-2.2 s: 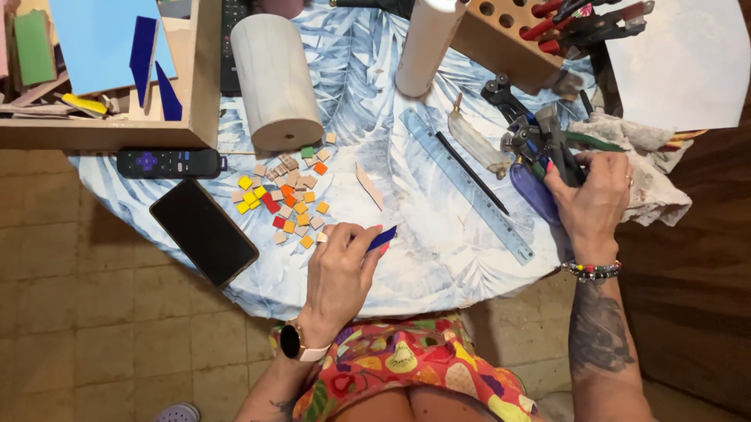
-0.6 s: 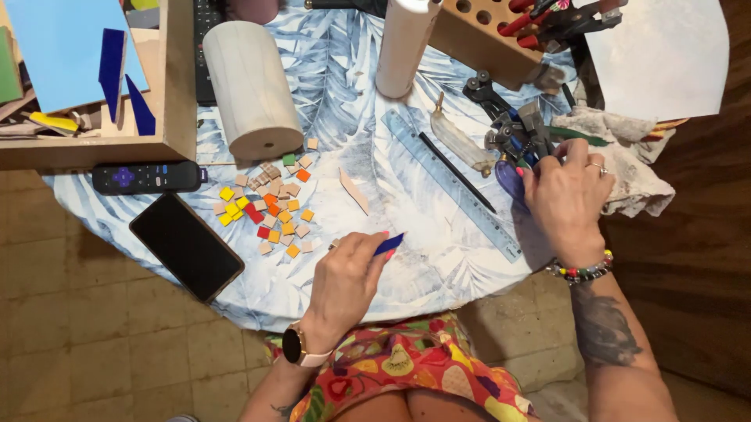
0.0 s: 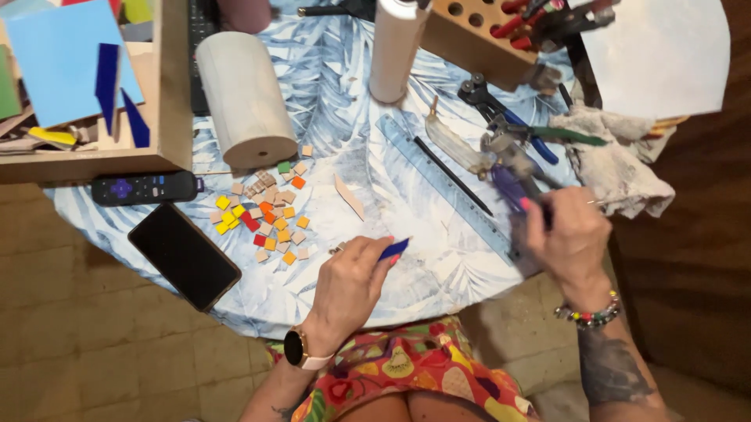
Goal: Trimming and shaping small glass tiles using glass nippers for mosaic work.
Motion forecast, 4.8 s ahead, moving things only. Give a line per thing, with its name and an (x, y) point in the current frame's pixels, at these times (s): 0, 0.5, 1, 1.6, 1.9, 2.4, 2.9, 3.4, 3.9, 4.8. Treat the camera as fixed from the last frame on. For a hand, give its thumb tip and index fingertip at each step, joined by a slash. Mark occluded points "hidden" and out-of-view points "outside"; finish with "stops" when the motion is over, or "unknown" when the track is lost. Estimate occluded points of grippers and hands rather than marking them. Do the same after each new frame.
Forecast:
green-handled tile nippers: (537, 134) (537, 134) (528, 140) (473, 195) (401, 244) (419, 216) (417, 221) (418, 221) (419, 219) (421, 228)
black-handled pliers: (524, 178) (451, 188) stops
dark blue tile strip: (394, 249) (384, 238) (368, 232) (347, 232) (326, 235) (320, 237) (335, 241) stops
left hand: (394, 260)/(390, 244) (378, 247)/(380, 230) (365, 242)/(366, 225) (356, 233)/(354, 227) (349, 233)/(345, 222) (328, 237)/(328, 224) (343, 240)/(345, 228) (344, 241)/(346, 229) (344, 240)/(346, 228) (348, 243)/(351, 232)
right hand: (532, 205)/(545, 205) (530, 184)/(542, 179) (527, 168)/(540, 175) (499, 212)/(494, 211) (417, 268)/(425, 232) (435, 244)/(421, 218) (454, 236)/(437, 213) (456, 234)/(439, 210) (459, 231)/(457, 220) (454, 238)/(440, 217)

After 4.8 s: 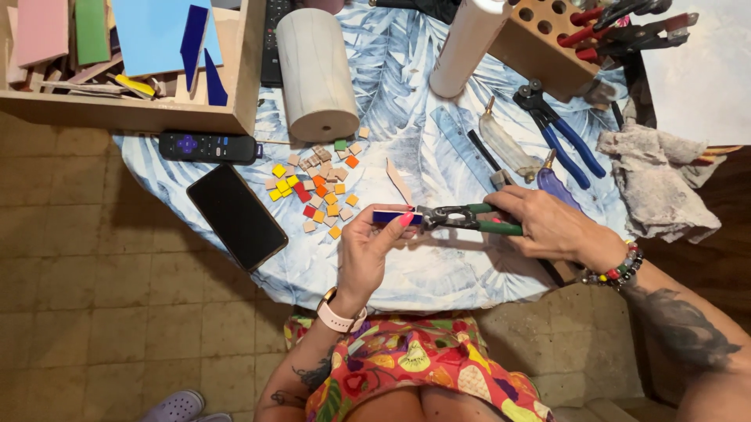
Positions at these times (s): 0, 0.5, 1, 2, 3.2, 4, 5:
green-handled tile nippers: (467, 218) (471, 211) (483, 207) (471, 214) (459, 213) (468, 203) (488, 220)
left hand: (407, 217)/(407, 208) (410, 215)/(405, 204) (418, 224)/(411, 210) (410, 224)/(415, 218) (396, 221)/(400, 216) (398, 230)/(406, 224) (432, 219)/(432, 209)
right hand: (500, 231)/(487, 210) (508, 228)/(489, 200) (518, 227)/(501, 198) (511, 234)/(489, 205) (497, 229)/(492, 214) (506, 221)/(484, 194) (527, 239)/(505, 208)

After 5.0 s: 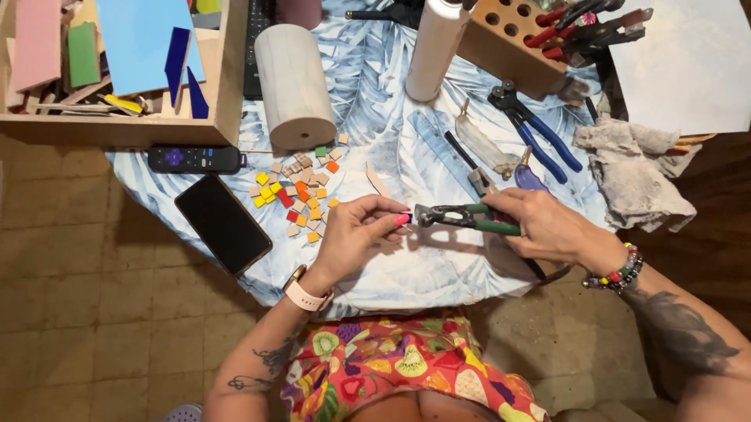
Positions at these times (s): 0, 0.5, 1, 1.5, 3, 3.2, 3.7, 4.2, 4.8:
green-handled tile nippers: (465, 217) (459, 217) (456, 218) (456, 221) (456, 222) (456, 223) (458, 224) (467, 221) (480, 223)
small dark blue square tile: (407, 217) (408, 219) (404, 219) (403, 222) (404, 226) (404, 226) (403, 229) (392, 222) (370, 217)
left hand: (404, 217)/(406, 208) (402, 217)/(404, 209) (401, 219)/(402, 210) (398, 218)/(401, 212) (402, 224)/(402, 218) (401, 225)/(403, 219) (401, 226)/(401, 220) (391, 222)/(392, 216) (349, 205)/(356, 195)
right hand: (502, 234)/(481, 205) (491, 233)/(473, 202) (489, 233)/(468, 204) (489, 233)/(469, 209) (485, 234)/(469, 207) (485, 230)/(467, 209) (484, 235)/(471, 212) (494, 237)/(490, 213) (465, 256)/(462, 259)

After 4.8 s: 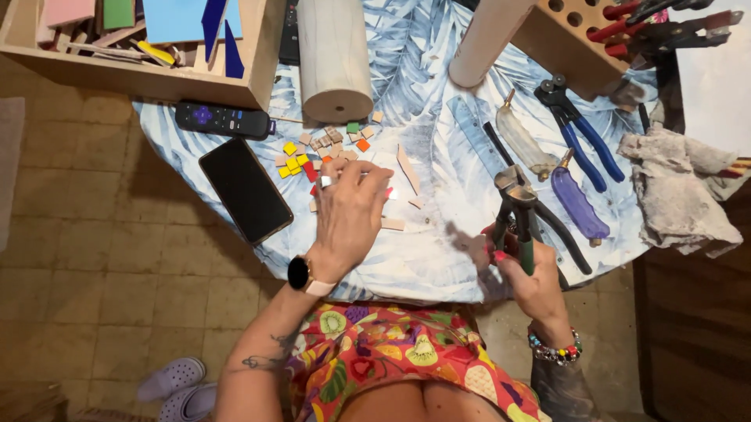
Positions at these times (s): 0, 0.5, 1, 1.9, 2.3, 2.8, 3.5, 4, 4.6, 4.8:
green-handled tile nippers: (516, 223) (497, 216) (488, 221) (465, 184) (469, 192) (468, 197) (475, 203) stops
dark blue tile strip: (392, 224) (391, 232) (403, 224) (382, 188) (400, 200) (401, 205) (408, 210) stops
small dark blue square tile: (407, 199) (391, 190) stops
left hand: (382, 187)/(390, 177) (384, 229)/(384, 229) (391, 233)/(397, 231) (390, 197)/(373, 169) (401, 208)/(393, 180) (401, 211)/(396, 189) (409, 216)/(405, 194) stops
right hand: (496, 255)/(492, 257) (488, 248)/(479, 244) (483, 250)/(473, 235) (500, 203)/(478, 171) (507, 208)/(483, 178) (510, 212)/(485, 179) (513, 216)/(493, 191) (509, 215)/(492, 195) (509, 219)/(487, 198) (507, 222)/(489, 201)

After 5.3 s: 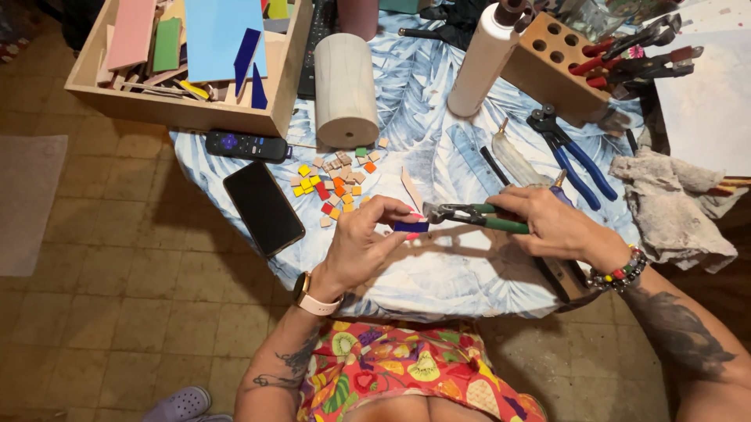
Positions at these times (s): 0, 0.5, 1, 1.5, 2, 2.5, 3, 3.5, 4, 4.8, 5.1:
green-handled tile nippers: (473, 216) (469, 220) (469, 221) (468, 217) (461, 217) (460, 219) (459, 219) (465, 211) (496, 208) (459, 196) (452, 210)
dark blue tile strip: (411, 225) (411, 226) (411, 228) (410, 221) (405, 218) (404, 219) (404, 220) (394, 225) (393, 261) stops
small dark blue square tile: hidden hidden hidden hidden hidden hidden hidden (456, 270) (432, 247) (379, 195) (399, 211)
left hand: (410, 231)/(407, 212) (413, 232)/(409, 205) (412, 234)/(408, 209) (403, 219)/(402, 209) (403, 219)/(405, 214) (401, 218)/(404, 213) (399, 218)/(401, 215) (395, 225)/(393, 215) (472, 290)/(455, 256) (374, 187)/(378, 202) (395, 198)/(395, 213)
right hand: (512, 234)/(485, 207) (508, 237)/(482, 211) (506, 236)/(482, 211) (504, 235)/(496, 221) (496, 240)/(493, 226) (495, 240)/(486, 222) (493, 238)/(487, 224) (501, 236)/(485, 213) (515, 239)/(504, 209) (475, 217)/(463, 191) (484, 227)/(465, 202)

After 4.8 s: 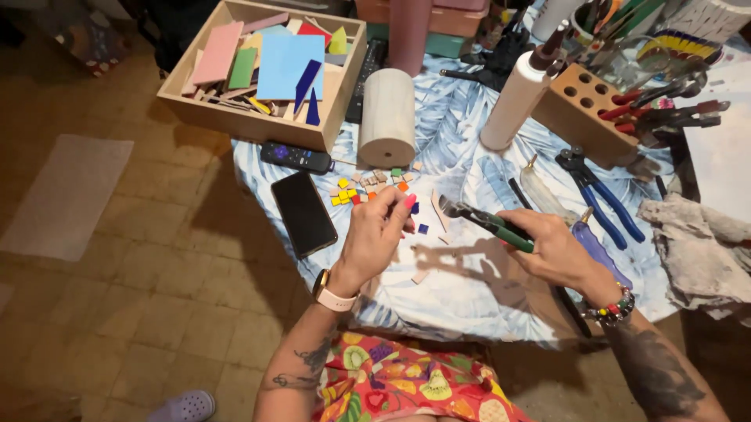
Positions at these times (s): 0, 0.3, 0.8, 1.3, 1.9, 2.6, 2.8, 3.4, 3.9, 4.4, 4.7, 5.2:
green-handled tile nippers: (486, 222) (479, 235) (484, 239) (488, 244) (491, 250) (505, 246) (527, 245) (521, 257) (513, 255) (510, 248) (504, 244) (483, 255)
dark blue tile strip: (419, 277) (419, 277) (419, 277) (419, 277) (419, 277) (419, 277) (419, 277) (419, 277) (419, 277) (418, 245) (416, 235) (433, 234)
small dark blue square tile: (414, 207) (430, 225) (439, 231) (442, 235) (447, 239) (434, 236) hidden hidden hidden hidden hidden hidden
left hand: (411, 200)/(412, 214) (428, 213)/(426, 228) (436, 221)/(433, 233) (439, 233)/(436, 244) (444, 233)/(441, 249) (428, 234)/(430, 246) (404, 218)/(400, 221) (417, 233)/(417, 230) (432, 297)/(405, 267) (411, 244)/(410, 248) (413, 228)/(414, 245) (429, 221)/(429, 236)
right hand: (501, 242)/(491, 217) (508, 253)/(491, 229) (514, 260)/(497, 233) (519, 262)/(503, 239) (521, 273)/(506, 248) (534, 275)/(520, 241) (536, 281)/(533, 251) (504, 286)/(502, 284) (504, 290)/(503, 284) (497, 275)/(498, 275) (496, 280)/(497, 281) (509, 270)/(496, 244)

